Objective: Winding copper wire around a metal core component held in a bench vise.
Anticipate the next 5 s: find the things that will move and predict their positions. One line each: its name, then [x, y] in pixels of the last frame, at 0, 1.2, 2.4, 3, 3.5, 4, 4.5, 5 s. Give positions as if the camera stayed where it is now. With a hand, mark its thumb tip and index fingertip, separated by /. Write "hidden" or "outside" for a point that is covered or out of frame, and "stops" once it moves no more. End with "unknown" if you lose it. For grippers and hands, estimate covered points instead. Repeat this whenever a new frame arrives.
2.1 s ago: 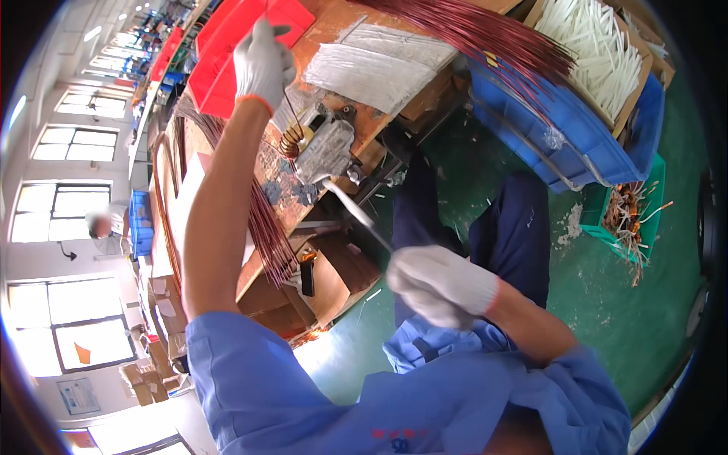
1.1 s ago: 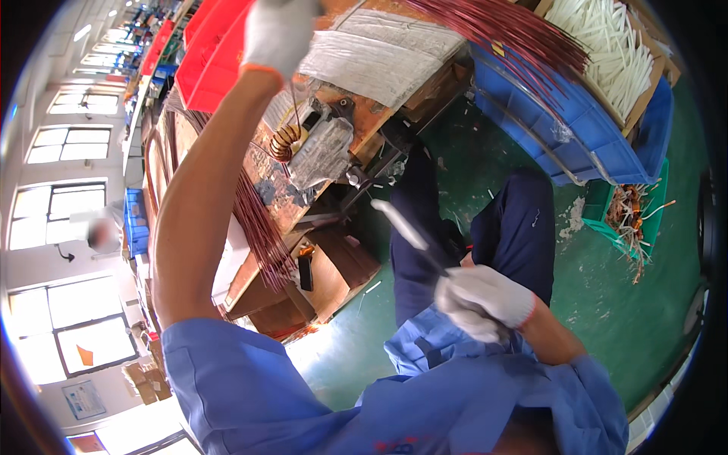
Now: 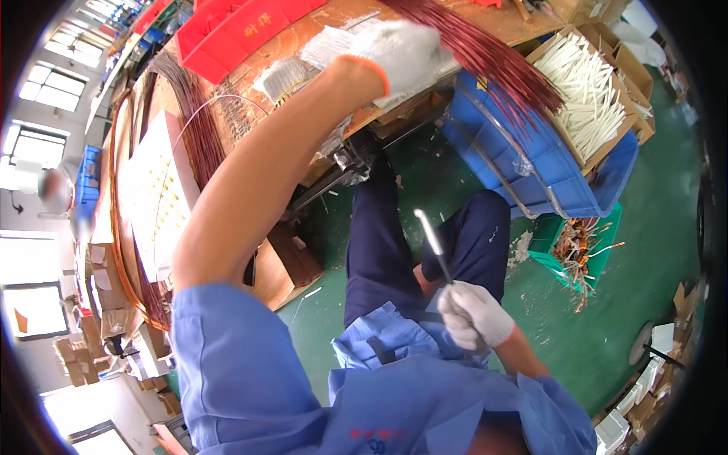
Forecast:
white-tipped hook tool: [446, 271] [412, 196] [393, 241] [517, 345] [328, 143] [403, 265] [383, 396] [330, 142]
long copper wire strand: [222, 97] [272, 86] [319, 145] [263, 123] [235, 69] [201, 102] [265, 102] [281, 78]
left hand: [436, 49]/[426, 37] [211, 54]/[224, 47] [148, 185]/[148, 166] [217, 122]/[206, 104] [266, 49]/[256, 32] [129, 106]/[134, 93] [168, 92]/[208, 63] [237, 30]/[266, 27]
right hand: [454, 289]/[450, 310] [420, 222]/[421, 238] [403, 290]/[405, 289] [514, 361]/[519, 363] [337, 166]/[337, 185] [406, 308]/[406, 307] [410, 427]/[415, 411] [339, 162]/[345, 186]

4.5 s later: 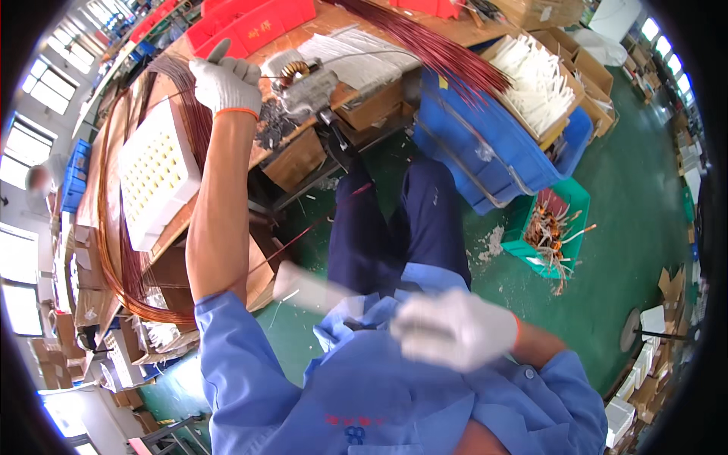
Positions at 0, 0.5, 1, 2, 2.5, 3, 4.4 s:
white-tipped hook tool: [370, 312] [316, 107] [386, 346] [345, 153] [393, 240] [321, 120] [384, 225]
long copper wire strand: [267, 77] [275, 72] [284, 100] [260, 58] [271, 66] [276, 79] [337, 114]
left hand: [194, 59]/[230, 42] [245, 30]/[267, 30] [296, 91]/[269, 50] [225, 53]/[217, 44] outside/[261, 8] [277, 28]/[271, 39] [330, 79]/[317, 53]
right hand: [405, 344]/[406, 333] [322, 120]/[327, 140] [419, 386]/[414, 370] [348, 178]/[353, 193] [402, 270]/[402, 283] [319, 131]/[321, 152] [407, 259]/[411, 270]

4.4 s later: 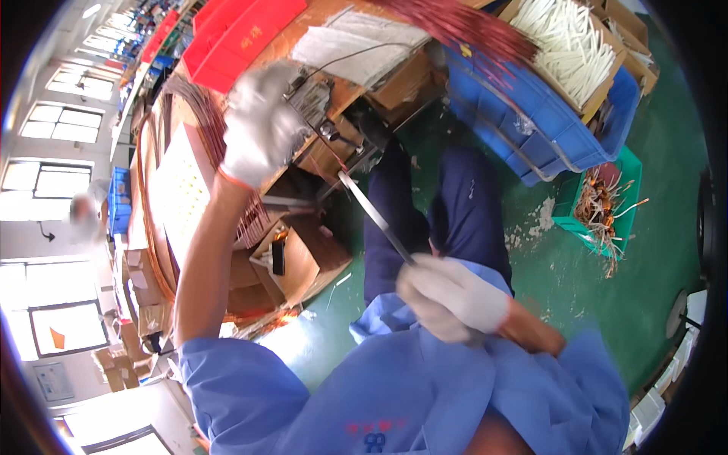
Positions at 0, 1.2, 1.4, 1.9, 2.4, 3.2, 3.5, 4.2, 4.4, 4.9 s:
white-tipped hook tool: [399, 247] [419, 273] [485, 278] [290, 133] [380, 217] [455, 248] [317, 164] [390, 233] [469, 283] [411, 185]
long copper wire strand: [324, 142] [330, 201] [388, 168] [274, 92] [285, 115] [358, 62] [274, 84] [299, 172] [368, 152] [356, 50]
left hand: [308, 103]/[294, 68] [333, 152]/[314, 102] [369, 183]/[339, 149] [240, 43]/[260, 53] [355, 202]/[347, 146] [364, 11]/[361, 25] [258, 11]/[277, 22] [283, 72]/[271, 34] [319, 115]/[298, 85] [338, 67]/[293, 82]
right hand: [425, 281]/[426, 296] [437, 302]/[429, 318] [488, 310]/[485, 322] [301, 151]/[288, 171] [414, 226]/[391, 258] [463, 271]/[465, 281] [331, 178]/[320, 204] [417, 256]/[414, 274] [487, 301]/[476, 324] [403, 204]/[406, 189]

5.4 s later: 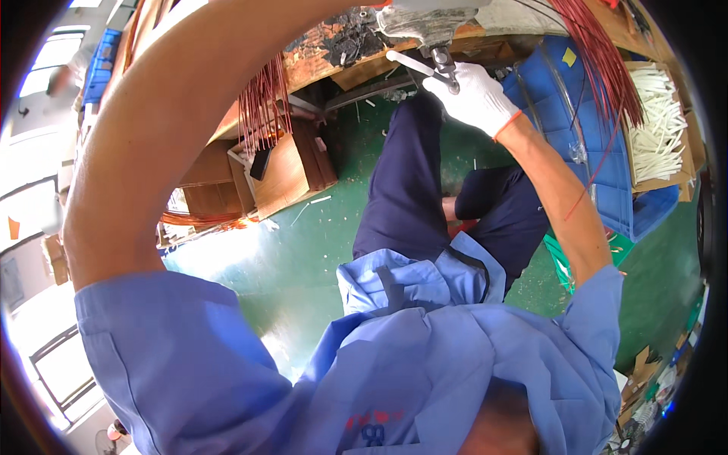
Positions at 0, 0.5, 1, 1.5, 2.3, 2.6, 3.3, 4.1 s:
white-tipped hook tool: [438, 75] [552, 43] [423, 92] [544, 95] [442, 108] [507, 95] [527, 32] [532, 151]
long copper wire strand: [540, 14] outside outside outside [331, 12] [345, 18] [345, 18] [392, 2]
metal vise handle: [447, 72] [467, 58] [417, 65] [419, 75] [422, 92] [442, 89] [465, 73] [479, 76]
left hand: outside [488, 3]/outside outside outside outside [377, 60]/[368, 32] [431, 81]/[442, 64] outside
right hand: [428, 85]/[436, 83] [488, 27]/[484, 10] [393, 101]/[396, 91] [483, 72]/[478, 72] [402, 106]/[393, 99] [473, 90]/[459, 98] [510, 31]/[519, 30] [515, 164]/[510, 166]

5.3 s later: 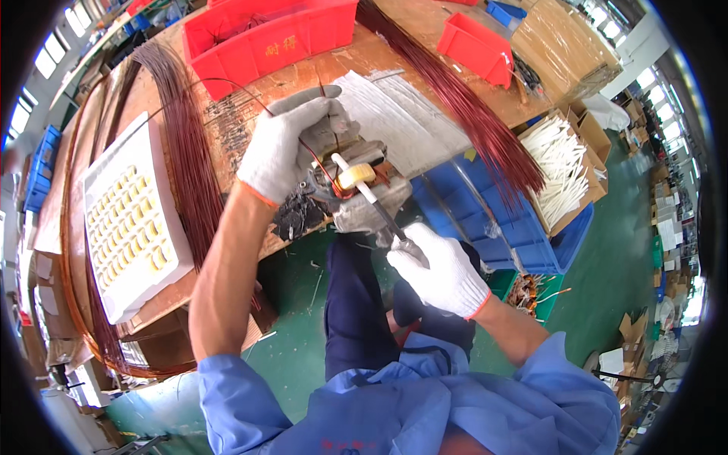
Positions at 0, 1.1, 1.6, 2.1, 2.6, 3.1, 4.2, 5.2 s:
white-tipped hook tool: [387, 218] [428, 366] [433, 320] [369, 211] [396, 279] [413, 321] [461, 335] [368, 232]
long copper wire strand: [313, 154] [391, 234] [317, 147] [309, 93] [266, 117] [309, 228] [343, 165] [300, 118]
left hand: [328, 102]/[343, 100] [364, 228]/[405, 205] [300, 109]/[297, 99] [330, 116]/[323, 125] [341, 104]/[317, 104] [353, 157]/[350, 129] [355, 217]/[389, 205] [323, 119]/[308, 134]
right hand: [396, 255]/[404, 246] [423, 395]/[424, 393] [427, 349]/[426, 351] [378, 235]/[365, 251] [395, 315]/[397, 325] [412, 355]/[414, 359] [458, 359]/[456, 364] [372, 249]/[357, 267]

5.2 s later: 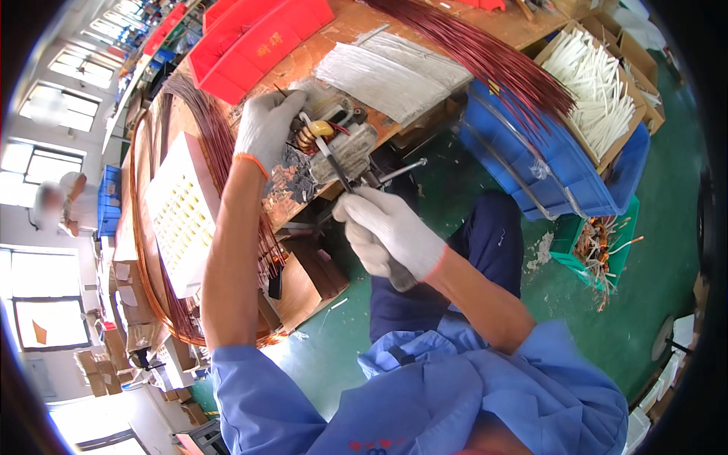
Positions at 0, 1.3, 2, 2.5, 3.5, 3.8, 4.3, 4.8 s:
white-tipped hook tool: [344, 181] [375, 193] [367, 198] [501, 253] [359, 160] [388, 179] [470, 340] [439, 297]
long copper wire strand: [287, 100] [182, 169] [317, 107] [331, 174] [288, 28] [264, 54] [382, 222] [282, 129]
left hand: [301, 95]/[300, 110] [359, 84]/[350, 80] [343, 127]/[308, 103] [276, 124]/[268, 101] [308, 40]/[312, 45] [338, 70]/[294, 63] [269, 121]/[253, 106] [241, 113]/[246, 108]
right hand: [348, 195]/[340, 214] [382, 211]/[372, 230] [385, 217]/[370, 241] [508, 270]/[497, 290] [368, 197]/[376, 199] [389, 216]/[400, 211] [465, 381]/[465, 378] [437, 342]/[441, 333]

